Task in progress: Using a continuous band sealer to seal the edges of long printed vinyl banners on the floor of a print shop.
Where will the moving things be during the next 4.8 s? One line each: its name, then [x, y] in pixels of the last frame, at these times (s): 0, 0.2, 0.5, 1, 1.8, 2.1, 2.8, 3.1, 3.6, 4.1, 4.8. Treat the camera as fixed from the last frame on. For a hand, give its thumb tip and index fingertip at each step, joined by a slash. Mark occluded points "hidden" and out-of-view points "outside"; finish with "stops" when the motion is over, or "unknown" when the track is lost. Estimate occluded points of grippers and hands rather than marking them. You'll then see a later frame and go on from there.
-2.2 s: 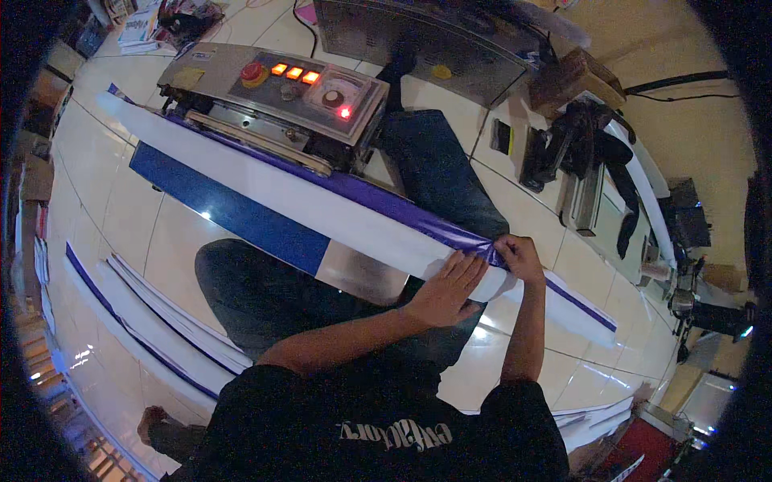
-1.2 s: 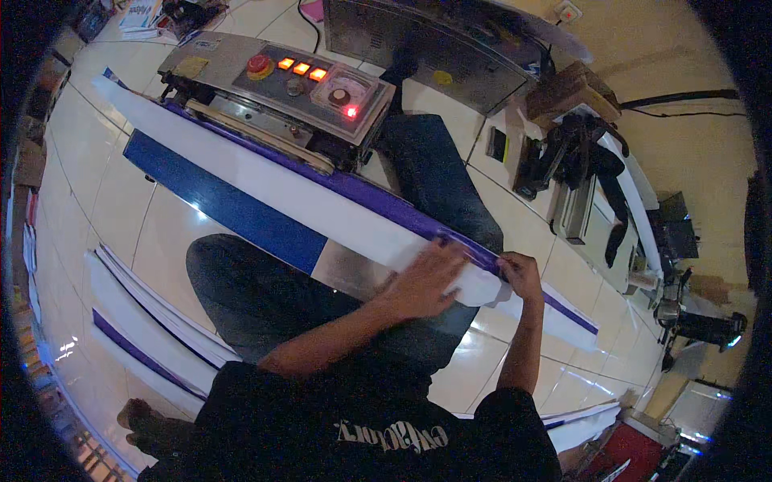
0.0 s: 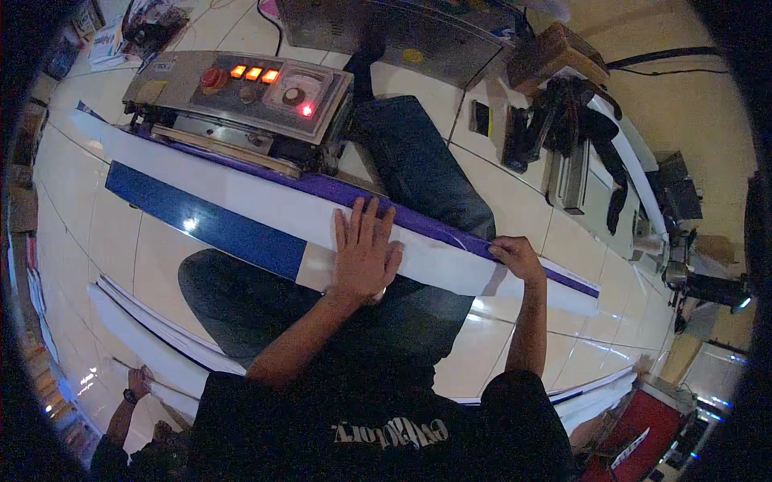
long purple and white vinyl banner: [328, 212] [326, 210] [315, 208] [315, 206] [309, 204] [306, 204] [297, 199] [295, 198] [289, 196] [286, 194] [267, 188]
left hand: [400, 248]/[386, 210] [397, 242]/[384, 206] [399, 235]/[378, 197] [404, 246]/[389, 211] [399, 244]/[389, 211] [397, 241]/[383, 206] [399, 237]/[381, 200] [399, 238]/[381, 201] [401, 239]/[384, 201] [403, 241]/[385, 201] [414, 227]/[392, 198]

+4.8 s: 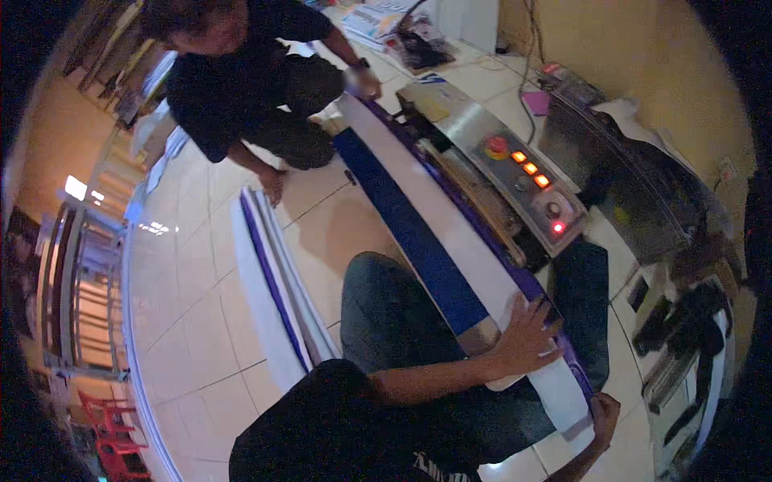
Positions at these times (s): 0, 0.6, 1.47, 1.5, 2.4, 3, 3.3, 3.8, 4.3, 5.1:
long purple and white vinyl banner: [464, 247] [484, 267] [485, 270] [486, 271] [489, 275] [487, 276] [481, 269] [464, 258] [472, 261] [464, 255]
left hand: [557, 348]/[555, 317] [546, 352]/[551, 318] [538, 422]/[566, 393] [537, 419]/[565, 390] [535, 411]/[566, 381] [535, 411]/[566, 377] [538, 409]/[567, 375] [527, 417]/[559, 383] [545, 436]/[583, 418] [551, 436]/[578, 415]
right hand: [592, 400]/[593, 400] [577, 387]/[583, 388] [581, 380]/[582, 376] [580, 379]/[582, 374] [600, 419]/[601, 416] [607, 432]/[608, 425] [605, 429]/[603, 428] [595, 409]/[591, 411] [605, 412]/[601, 415] [598, 394]/[592, 401]

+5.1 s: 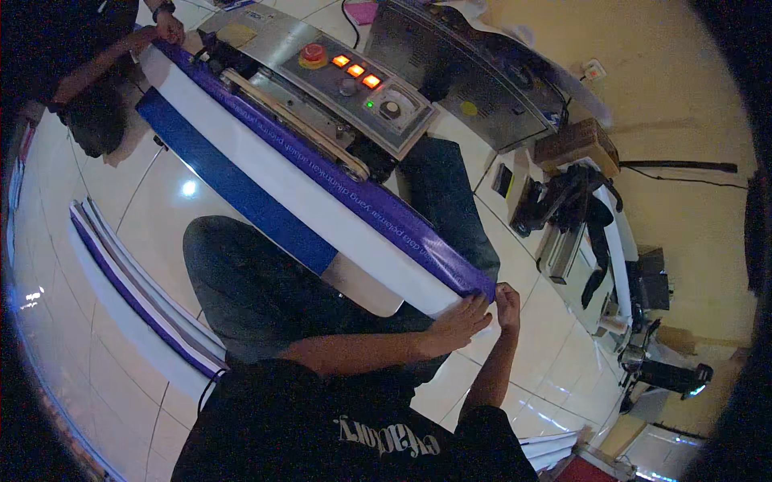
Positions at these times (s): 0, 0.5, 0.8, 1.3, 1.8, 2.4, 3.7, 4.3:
long purple and white vinyl banner: [304, 188] [298, 188] [297, 181] [286, 181] [276, 170] [247, 138] [237, 137] [237, 117]
left hand: [471, 338]/[488, 312] [446, 364]/[463, 343] [438, 344]/[451, 328] [433, 320]/[434, 306] [433, 310]/[446, 277] [432, 294]/[436, 264] [388, 299]/[396, 275] [153, 305]/[135, 302]
right hand: [498, 286]/[495, 293] [495, 281]/[491, 287] [488, 278]/[485, 284] [470, 273]/[470, 270] [456, 263]/[455, 260] [452, 253]/[454, 260] [425, 216]/[439, 230] [413, 199]/[445, 206]

